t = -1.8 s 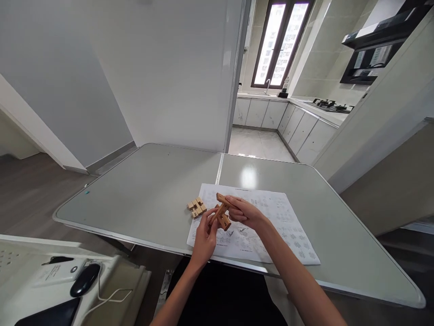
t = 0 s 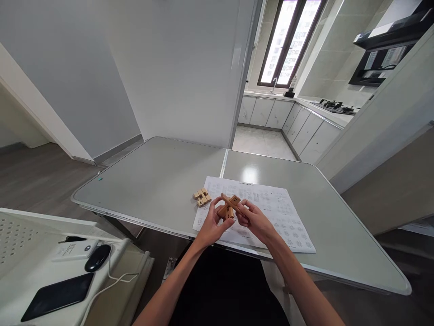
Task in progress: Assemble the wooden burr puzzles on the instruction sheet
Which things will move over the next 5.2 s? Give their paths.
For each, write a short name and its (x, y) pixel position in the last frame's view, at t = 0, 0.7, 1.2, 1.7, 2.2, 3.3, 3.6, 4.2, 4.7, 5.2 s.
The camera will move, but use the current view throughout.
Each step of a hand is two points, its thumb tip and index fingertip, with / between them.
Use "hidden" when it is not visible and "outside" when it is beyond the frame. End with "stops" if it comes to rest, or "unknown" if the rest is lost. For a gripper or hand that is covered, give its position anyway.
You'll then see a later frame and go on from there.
dark wooden burr puzzle: (229, 206) (233, 215) (234, 222) (283, 196) (287, 194) stops
light wooden burr puzzle: (202, 197) (202, 197) (202, 197) (202, 197) (202, 197) (204, 196) (219, 203) (237, 215) (236, 211) (234, 212)
left hand: (233, 220)/(225, 198) (240, 235)/(234, 205) (241, 240)/(240, 217) (240, 224)/(238, 208) (240, 220)/(240, 213) (211, 201)/(203, 184) (225, 210)/(220, 190) (238, 228)/(234, 200) (232, 218)/(226, 195) (233, 227)/(227, 201)
right hand: (240, 204)/(242, 211) (240, 214)/(239, 218) (243, 224)/(243, 233) (284, 201)/(285, 203) (285, 196)/(283, 200) (261, 219)/(258, 221) (261, 218)/(258, 221) (250, 221)/(249, 212) (246, 219)/(245, 210) (247, 213)/(246, 213)

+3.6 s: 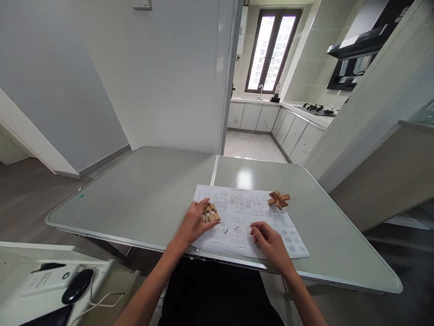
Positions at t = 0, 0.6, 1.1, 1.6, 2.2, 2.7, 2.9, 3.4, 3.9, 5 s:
light wooden burr puzzle: (210, 214) (230, 226) (229, 222) (226, 223) (220, 227) (218, 219) (219, 218) (213, 213) (207, 210) (211, 217)
left hand: (217, 221)/(211, 200) (231, 240)/(226, 210) (225, 229)/(218, 205) (226, 239)/(219, 212) (218, 224)/(222, 219) (206, 213)/(210, 209) (207, 214)/(211, 210) (210, 216)/(211, 210) (204, 213)/(205, 209) (202, 212)/(204, 208)
right hand: (253, 227)/(251, 230) (243, 231)/(242, 221) (239, 229)/(238, 219) (239, 223)/(239, 222) (229, 223)/(225, 224) (222, 235)/(224, 236) (228, 232)/(230, 233) (213, 221)/(216, 221) (208, 220)/(209, 220) (230, 226)/(229, 221)

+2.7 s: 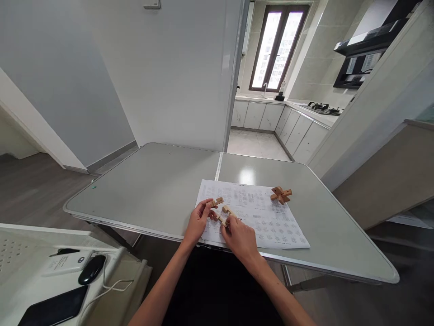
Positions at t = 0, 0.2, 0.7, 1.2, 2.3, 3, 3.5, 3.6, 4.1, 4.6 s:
light wooden burr puzzle: (222, 210) (223, 209) (217, 204) (212, 201) (215, 208) (217, 210) (220, 214) (222, 215) (221, 216) (218, 217)
left hand: (211, 204)/(214, 201) (212, 204)/(215, 201) (215, 206)/(215, 202) (209, 204)/(209, 201) (207, 202)/(209, 200) (210, 207)/(211, 202) (218, 214)/(222, 208) (219, 214)/(222, 208) (217, 212)/(222, 211) (222, 218)/(223, 203)
right hand: (226, 226)/(227, 226) (232, 222)/(233, 224) (218, 212)/(220, 213) (213, 211)/(214, 211) (233, 217)/(232, 213) (230, 203)/(227, 206) (225, 210)/(222, 207) (226, 210)/(221, 212) (225, 210)/(221, 218) (223, 211)/(218, 214)

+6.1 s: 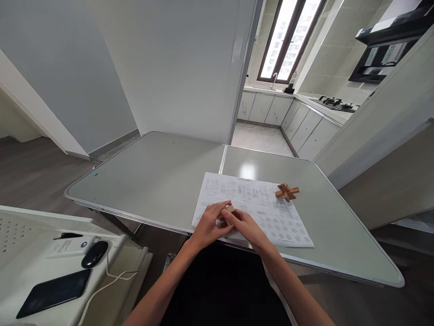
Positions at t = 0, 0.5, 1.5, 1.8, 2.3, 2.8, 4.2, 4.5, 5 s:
light wooden burr puzzle: (226, 216) (226, 214) (253, 201) (287, 201) (296, 209) stops
left hand: (232, 224)/(233, 201) (235, 225)/(232, 197) (231, 220)/(224, 192) (228, 213)/(227, 198) (227, 212)/(228, 201) (227, 212)/(228, 205) (227, 213)/(229, 209) stops
right hand: (224, 210)/(222, 219) (230, 208)/(226, 211) (261, 198)/(253, 204) (287, 203)/(286, 208) (297, 205)/(295, 209) (267, 213)/(264, 220) (252, 213)/(251, 221) stops

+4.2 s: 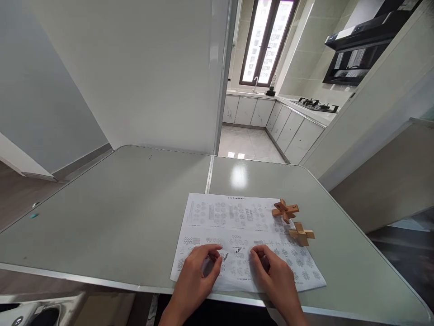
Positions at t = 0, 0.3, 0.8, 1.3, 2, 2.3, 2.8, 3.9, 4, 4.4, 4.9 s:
right hand: (252, 252)/(252, 260) (252, 253)/(251, 261) (251, 251)/(250, 260) (252, 251)/(250, 258) (253, 251)/(251, 258) (253, 252)/(250, 259) (252, 252)/(250, 260) (272, 232)/(273, 239) (277, 226)/(282, 231) (283, 218)/(286, 219) (280, 217)/(279, 220)

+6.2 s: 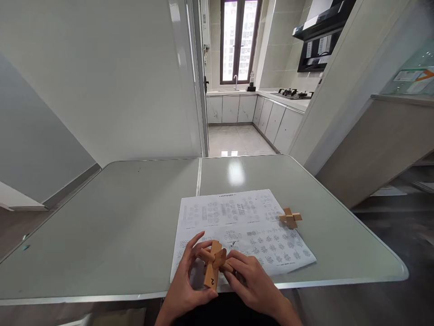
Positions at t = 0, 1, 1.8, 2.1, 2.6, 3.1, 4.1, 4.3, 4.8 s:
dark wooden burr puzzle: (214, 262) (220, 262) (218, 263) (219, 262) (220, 263) (220, 263) (222, 255) (222, 255) (220, 248)
left hand: (217, 293)/(204, 234) (222, 279)/(217, 241) (221, 281)/(218, 242) (221, 282)/(217, 241) (226, 288)/(217, 240) (227, 288)/(220, 241) (218, 271)/(229, 270) (218, 271)/(230, 271) (216, 271)/(226, 270)
right hand: (225, 273)/(226, 284) (228, 254)/(231, 268) (229, 251)/(230, 262) (231, 250)/(230, 261) (229, 251)/(227, 259) (229, 252)/(227, 259) (233, 247)/(229, 250) (233, 247)/(229, 250) (233, 237)/(231, 242)

